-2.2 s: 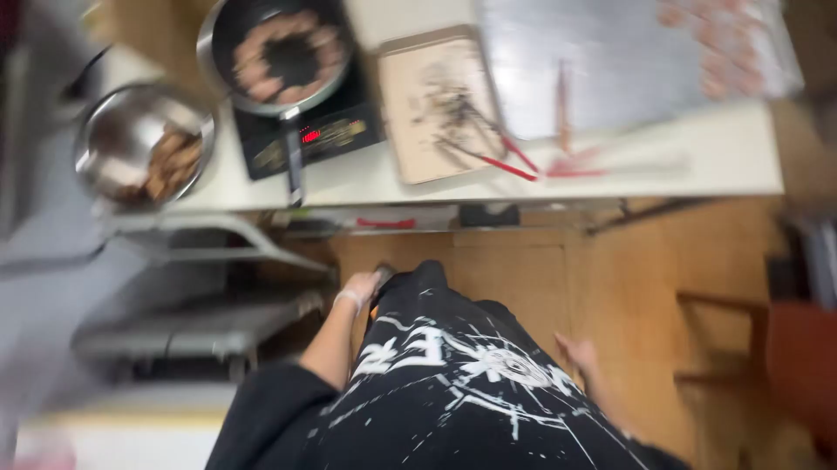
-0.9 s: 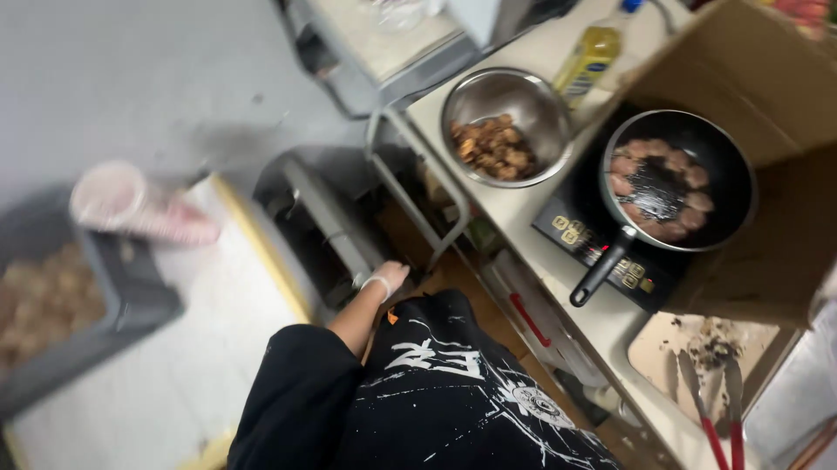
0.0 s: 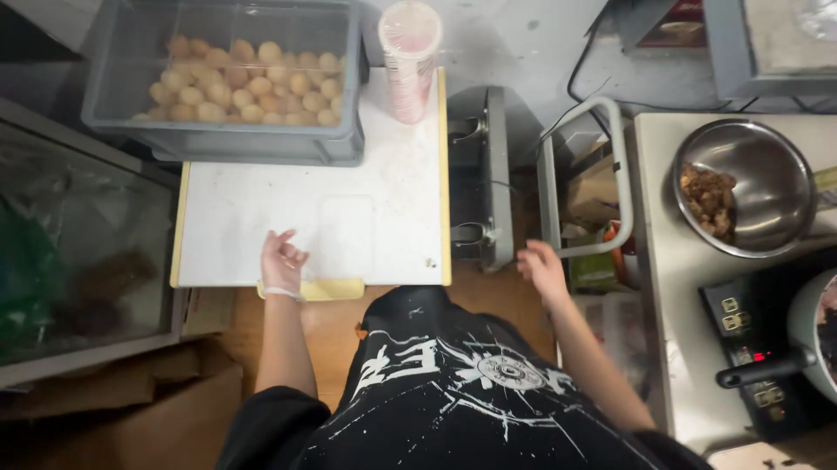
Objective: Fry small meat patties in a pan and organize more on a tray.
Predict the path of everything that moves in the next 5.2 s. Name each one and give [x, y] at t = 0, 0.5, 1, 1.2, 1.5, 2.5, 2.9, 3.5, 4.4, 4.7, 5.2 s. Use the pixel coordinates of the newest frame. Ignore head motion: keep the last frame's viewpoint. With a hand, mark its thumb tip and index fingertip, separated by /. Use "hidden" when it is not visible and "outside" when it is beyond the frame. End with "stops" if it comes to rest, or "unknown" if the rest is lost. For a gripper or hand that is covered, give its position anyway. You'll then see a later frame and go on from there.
pink ribbed tumbler with lid and straw: [409, 59] [409, 59] outside [459, 25] [445, 88] [456, 162] [476, 94] [400, 27] [323, 25] stops
left hand: [272, 233]/[294, 236] [264, 165]/[281, 172] [284, 164]/[298, 167] [285, 170]/[300, 173] [277, 164]/[292, 167] [283, 164]/[297, 169] [280, 168]/[298, 171] [285, 170]/[302, 172] [530, 184]/[527, 201] [505, 202]/[500, 214] [528, 182]/[522, 193]
right hand: [528, 254]/[528, 245] [470, 84]/[488, 64] [409, 9]/outside [417, 0]/outside outside [424, 19]/outside [391, 24]/outside [381, 25]/outside [487, 395]/[506, 385] [650, 396]/[678, 404] [587, 401]/[576, 410]

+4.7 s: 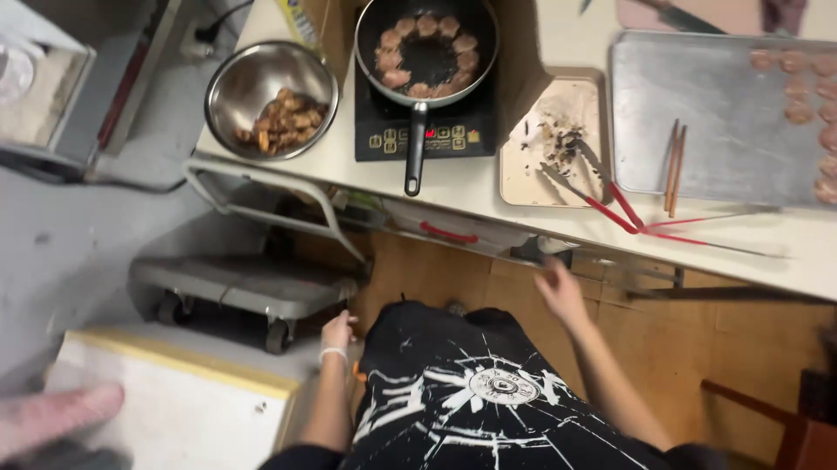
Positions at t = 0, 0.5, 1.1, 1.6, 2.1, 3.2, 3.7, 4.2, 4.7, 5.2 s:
pair of long wooden chopsticks: [674, 167] [674, 167] [674, 167] [674, 167] [674, 167] [674, 167] [674, 167] [637, 153] [690, 118] [492, 12]
red-handled metal tongs with greasy tips: [596, 192] [596, 192] [596, 192] [596, 192] [596, 192] [580, 180] [565, 183] stops
left hand: [346, 310]/[356, 318] [338, 283]/[346, 291] [317, 276]/[324, 283] [311, 261]/[317, 269] [336, 253]/[342, 262] [332, 246]/[335, 255] [331, 252]/[337, 260] [342, 248]/[348, 257] [329, 249]/[335, 257] [323, 237]/[329, 245]
right hand: [536, 277]/[546, 261] [537, 309]/[543, 320] [492, 277]/[498, 291] [500, 298]/[496, 305] [537, 287]/[540, 298] [578, 218]/[611, 199] [641, 188]/[651, 191] [648, 194]/[628, 179] [739, 138]/[709, 139] [567, 62]/[555, 75]

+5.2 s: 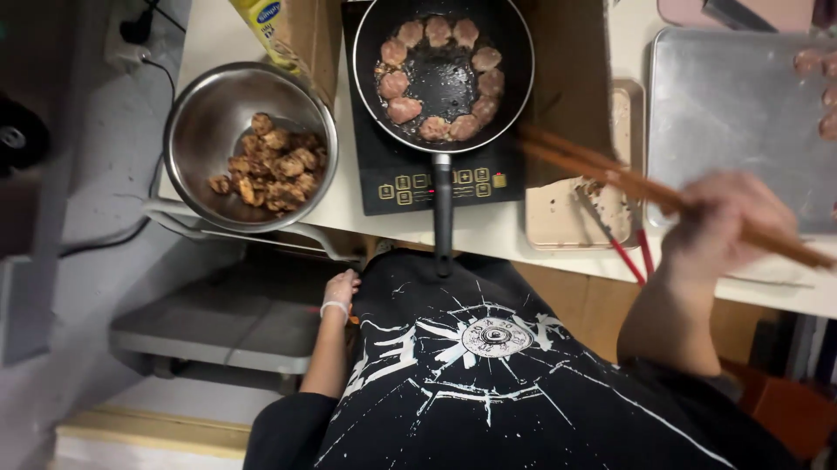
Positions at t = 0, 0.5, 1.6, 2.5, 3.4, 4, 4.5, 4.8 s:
pair of long wooden chopsticks: [674, 198] [474, 37] outside [445, 25] [587, 110] [702, 164] [752, 196] [768, 206]
small round meat patty: [466, 33] [466, 33] outside outside stops
left hand: [352, 269]/[359, 275] [308, 266]/[316, 272] [302, 272]/[311, 278] [304, 265]/[313, 271] [382, 205]/[382, 194] [439, 171]/[430, 140] [417, 164]/[416, 131] [406, 157]/[411, 129]
right hand: [728, 208]/[698, 204] [475, 67]/[483, 51] [497, 18]/[504, 14] [451, 68]/[455, 52] [672, 167]/[645, 165] [760, 219]/[722, 205] [786, 233]/[745, 217] [797, 238]/[754, 221]

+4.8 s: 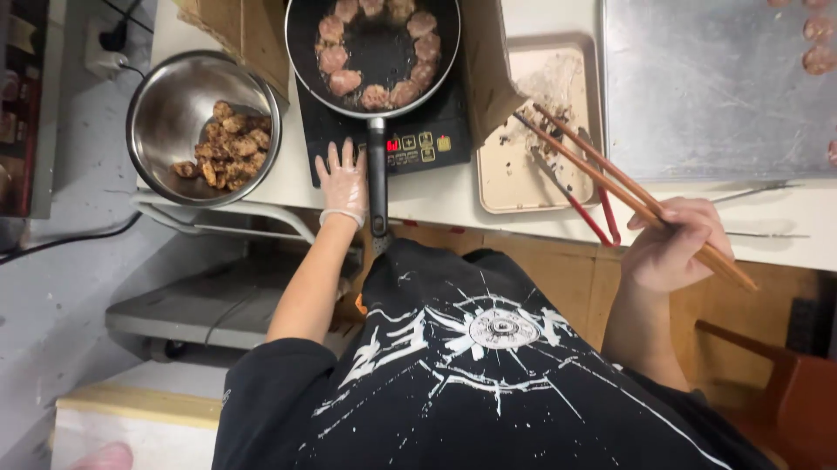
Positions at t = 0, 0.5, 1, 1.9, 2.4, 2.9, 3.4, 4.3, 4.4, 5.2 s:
pair of long wooden chopsticks: [636, 196] [638, 192] [640, 204] [623, 215] [623, 213] [617, 205] [618, 210] [519, 188] [511, 186] [461, 150]
left hand: [356, 173]/[360, 145] [357, 167]/[358, 143] [360, 156]/[359, 138] [358, 163]/[364, 143] [361, 160]/[364, 136] [359, 158]/[363, 136] [355, 150]/[361, 134] [358, 176]/[350, 161] [360, 187]/[350, 165] [363, 197]/[355, 161]
right hand: [705, 231]/[670, 216] [711, 227]/[673, 215] [714, 240]/[674, 224] [705, 253]/[661, 234] [702, 252]/[661, 235] [697, 235]/[653, 223] [695, 244]/[650, 232] [578, 195]/[548, 195] [563, 186]/[533, 189] [505, 153]/[485, 159]

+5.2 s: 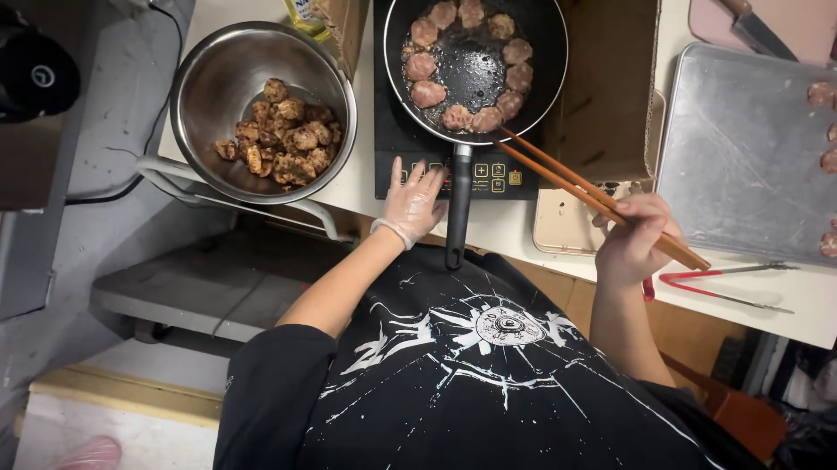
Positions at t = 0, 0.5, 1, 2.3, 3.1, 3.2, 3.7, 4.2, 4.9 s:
pair of long wooden chopsticks: [603, 198] [602, 201] [602, 201] [604, 185] [521, 69] [515, 63] [524, 34] [541, 21] [503, 49]
small round meat patty: [471, 13] [471, 13] [471, 13] [471, 13] [471, 13] [471, 13] outside [474, 11] [474, 4]
left hand: [443, 204]/[443, 167] [430, 181]/[429, 185] [455, 203]/[454, 169] [456, 211]/[455, 172] [449, 215]/[449, 176] [448, 212]/[447, 175] [377, 218]/[363, 190] [363, 224]/[348, 200] [362, 227]/[348, 205]
right hand: [661, 217]/[623, 211] [660, 217]/[624, 210] [656, 219]/[620, 211] [653, 200]/[621, 198] [532, 55]/[527, 65] [524, 54]/[520, 65] [533, 19]/[525, 32] outside/[549, 10] [491, 58]/[500, 51]

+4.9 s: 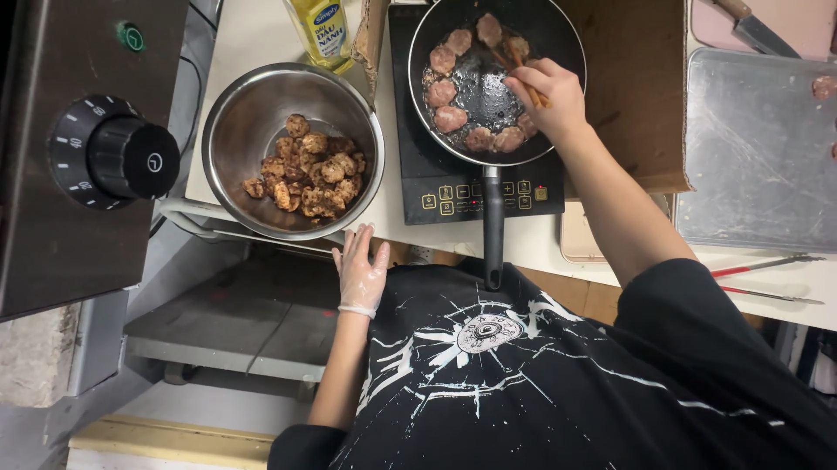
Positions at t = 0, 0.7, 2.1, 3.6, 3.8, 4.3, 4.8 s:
pair of long wooden chopsticks: [521, 72] [543, 49] [589, 53] [568, 73] [583, 99] [576, 147] [514, 68]
left hand: [387, 246]/[371, 225] [387, 245]/[371, 226] [463, 203]/[456, 173] [458, 230]/[454, 198] [462, 225]/[459, 203] [486, 229]/[487, 221] [382, 259]/[379, 255]
right hand: [508, 80]/[517, 73] [544, 49]/[546, 52] [617, 34]/[604, 41] [563, 69]/[567, 69] [608, 109]/[596, 108] [597, 153]/[585, 154] [497, 88]/[504, 81]

